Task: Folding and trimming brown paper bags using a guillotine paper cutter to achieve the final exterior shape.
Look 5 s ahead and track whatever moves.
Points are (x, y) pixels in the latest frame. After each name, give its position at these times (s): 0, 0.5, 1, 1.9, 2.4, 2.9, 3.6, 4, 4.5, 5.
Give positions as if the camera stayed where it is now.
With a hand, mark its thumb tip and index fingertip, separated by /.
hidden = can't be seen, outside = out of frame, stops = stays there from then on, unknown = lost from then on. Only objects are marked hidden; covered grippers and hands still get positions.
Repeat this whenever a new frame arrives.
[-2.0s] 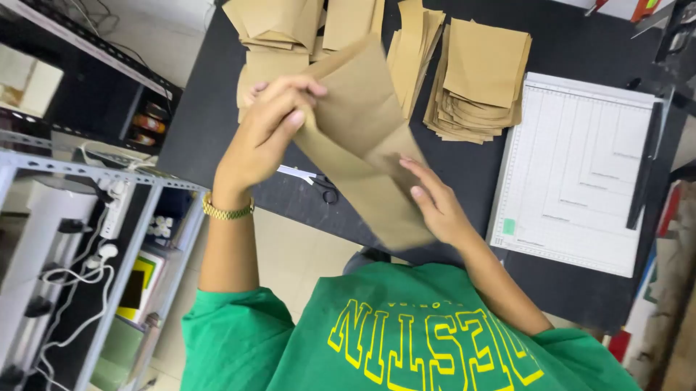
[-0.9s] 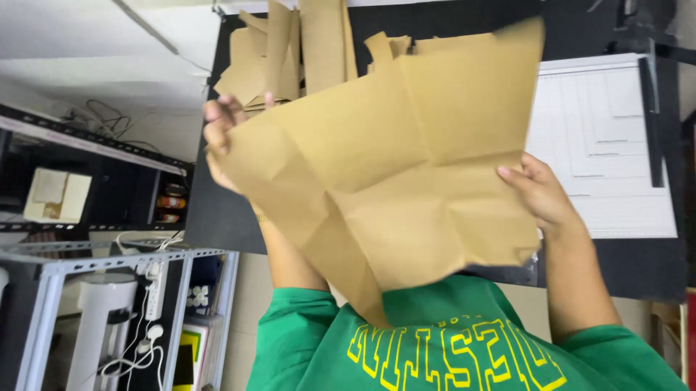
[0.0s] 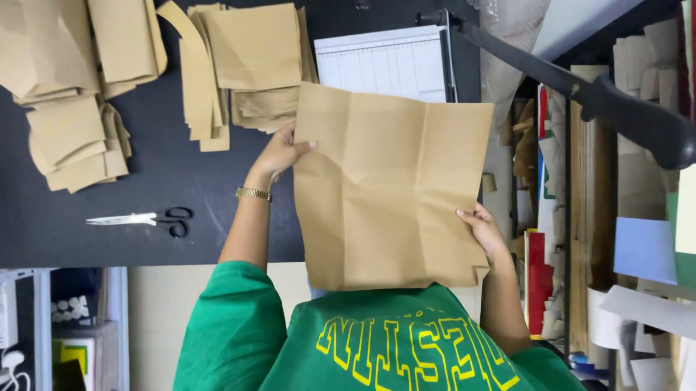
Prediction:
large creased brown paper sheet: (389, 187) (407, 193) (398, 178) (376, 188) (448, 93) (451, 59) (448, 55) (452, 54) (414, 53) (414, 53)
black guillotine blade arm: (582, 92) (582, 92) (582, 92) (612, 10) outside (597, 65) (520, 135) (473, 147) (468, 149) (474, 160)
folded brown paper piece: hidden hidden hidden hidden hidden hidden hidden hidden (491, 70) outside
left hand: (320, 143)/(315, 122) (352, 209)/(347, 174) (371, 173)/(363, 155) (382, 199)/(396, 179) (432, 105)/(438, 80) (430, 71)/(438, 49) (433, 70)/(441, 48) (436, 65)/(447, 38) (494, 55)/(484, 41) outside
right hand: (457, 211)/(457, 202) (469, 205)/(469, 183) (399, 210)/(396, 193) outside outside outside/(689, 64) (555, 218)/(564, 186) (494, 235)/(501, 223) (487, 233)/(493, 221) (492, 231)/(498, 215)

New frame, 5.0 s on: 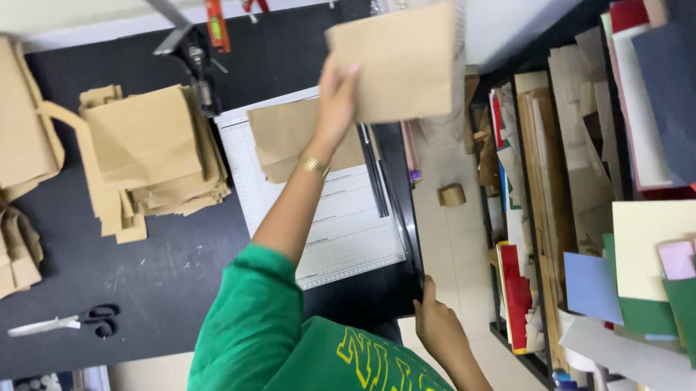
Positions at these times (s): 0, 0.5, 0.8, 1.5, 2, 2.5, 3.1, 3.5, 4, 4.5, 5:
large creased brown paper sheet: (296, 139) (296, 139) (301, 153) (355, 128) (356, 128) (355, 125) (362, 122) (366, 117) (338, 144) stops
black guillotine blade arm: (400, 217) (436, 200) (445, 179) (446, 156) (425, 199) (428, 166) (423, 187) (400, 206) (391, 199) (422, 217) (315, 175)
folded brown paper piece: (394, 63) (217, 299) (199, 308) stops
narrow folded brown paper piece: hidden hidden hidden hidden hidden hidden hidden hidden (397, 108) (344, 117) (319, 114)
left hand: (359, 71)/(354, 49) (193, 268)/(179, 257) (284, 157)/(281, 129) (349, 142)/(345, 110) (349, 143)/(343, 111) (348, 143)/(346, 109) (350, 142)/(344, 106) (386, 88)/(394, 60) (392, 67)/(397, 72) (324, 99)/(313, 108) (283, 135)/(289, 143)
right hand: (416, 303)/(425, 280) (451, 291)/(469, 258) (490, 255)/(496, 230) (502, 201)/(500, 190) (461, 305)/(472, 268) (478, 241)/(471, 219) (465, 288)/(472, 254) (421, 316)/(433, 284) (413, 300)/(421, 273) (450, 311)/(460, 290) (469, 239)/(557, 216)

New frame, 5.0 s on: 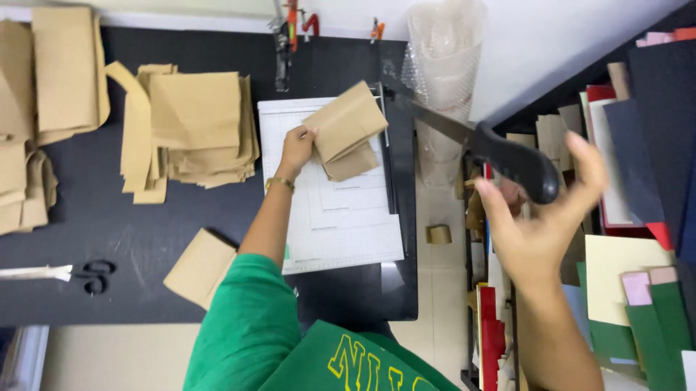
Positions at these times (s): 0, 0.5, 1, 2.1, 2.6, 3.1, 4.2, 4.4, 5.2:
large creased brown paper sheet: (352, 163) (333, 214) (312, 183) (168, 282) (181, 296) (257, 270) (300, 331) stops
narrow folded brown paper piece: (346, 121) (280, 209) (203, 253) (197, 249) stops
left hand: (315, 129)/(318, 137) (252, 244)/(260, 249) (169, 285)/(173, 283) outside outside/(92, 378) outside outside outside outside
right hand: (493, 180)/(562, 155) (306, 237)/(310, 212) (261, 223)/(267, 206) outside/(96, 352) outside/(158, 381) (279, 286)/(280, 262) (229, 381)/(238, 387) (223, 375)/(235, 389) outside

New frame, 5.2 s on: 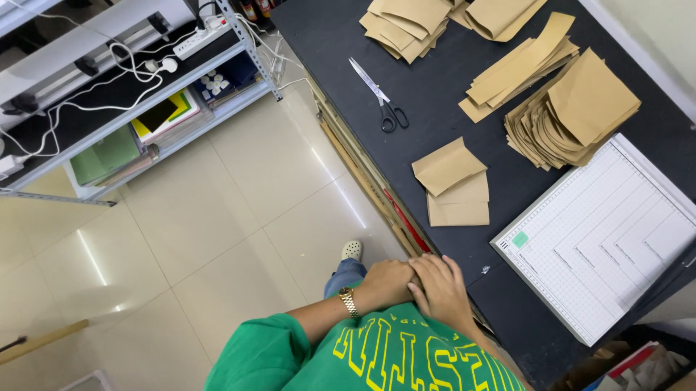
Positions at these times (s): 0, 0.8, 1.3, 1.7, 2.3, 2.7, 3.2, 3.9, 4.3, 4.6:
large creased brown paper sheet: (414, 282) (428, 283) (418, 284) (421, 287) (415, 285) (411, 282) (413, 284) (407, 280) stops
left hand: (420, 289)/(411, 278) (422, 274)/(420, 274) (412, 283)/(408, 281) (411, 280)/(408, 287) (410, 284)/(402, 288) (404, 282)/(398, 281) stops
right hand: (413, 282)/(413, 262) (420, 296)/(424, 289) (420, 289)/(425, 282) (416, 297)/(423, 291) (416, 293)/(419, 289) (412, 288)/(416, 280) (410, 295)/(415, 291) (409, 290)/(412, 276) (412, 285)/(415, 273) (420, 285)/(418, 277)

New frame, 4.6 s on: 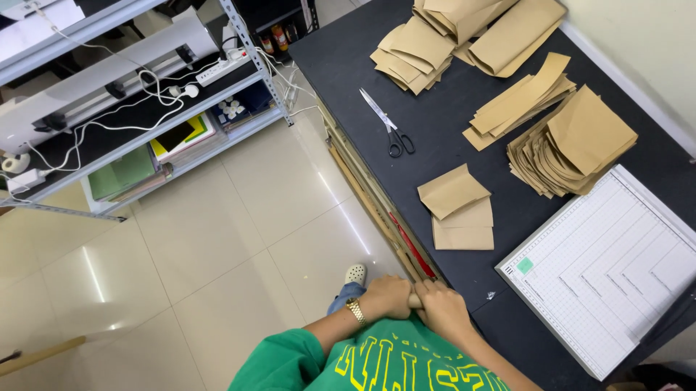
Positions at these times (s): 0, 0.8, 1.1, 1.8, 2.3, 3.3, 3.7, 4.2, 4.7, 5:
right hand: (424, 308)/(422, 300) (427, 309)/(426, 301) (424, 317)/(427, 309) (419, 312)/(426, 309) (421, 306)/(425, 296) (420, 307)/(425, 306) (420, 313)/(432, 308) (421, 299)/(428, 299) (417, 303)/(429, 306) (428, 287)/(428, 298)

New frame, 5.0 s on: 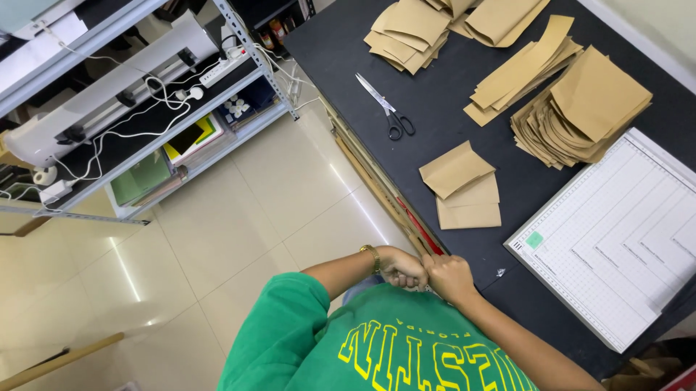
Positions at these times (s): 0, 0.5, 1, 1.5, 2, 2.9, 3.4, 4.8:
large creased brown paper sheet: (425, 277) (433, 286) (432, 288) (445, 307) (456, 306) (454, 213) (486, 159) (465, 192)
left hand: (421, 290)/(417, 285) (430, 285)/(423, 284) (430, 291)/(423, 289) (441, 317)/(434, 314) (449, 302)/(445, 303) (449, 200)/(447, 204) (472, 180)/(477, 158) (431, 119)/(436, 117)
right hand: (435, 265)/(435, 275) (420, 299)/(419, 293) (437, 294)/(444, 297) (455, 307)/(459, 313) (450, 321)/(452, 316) (447, 227)/(455, 228) (494, 168)/(532, 140) (504, 263)/(510, 249)

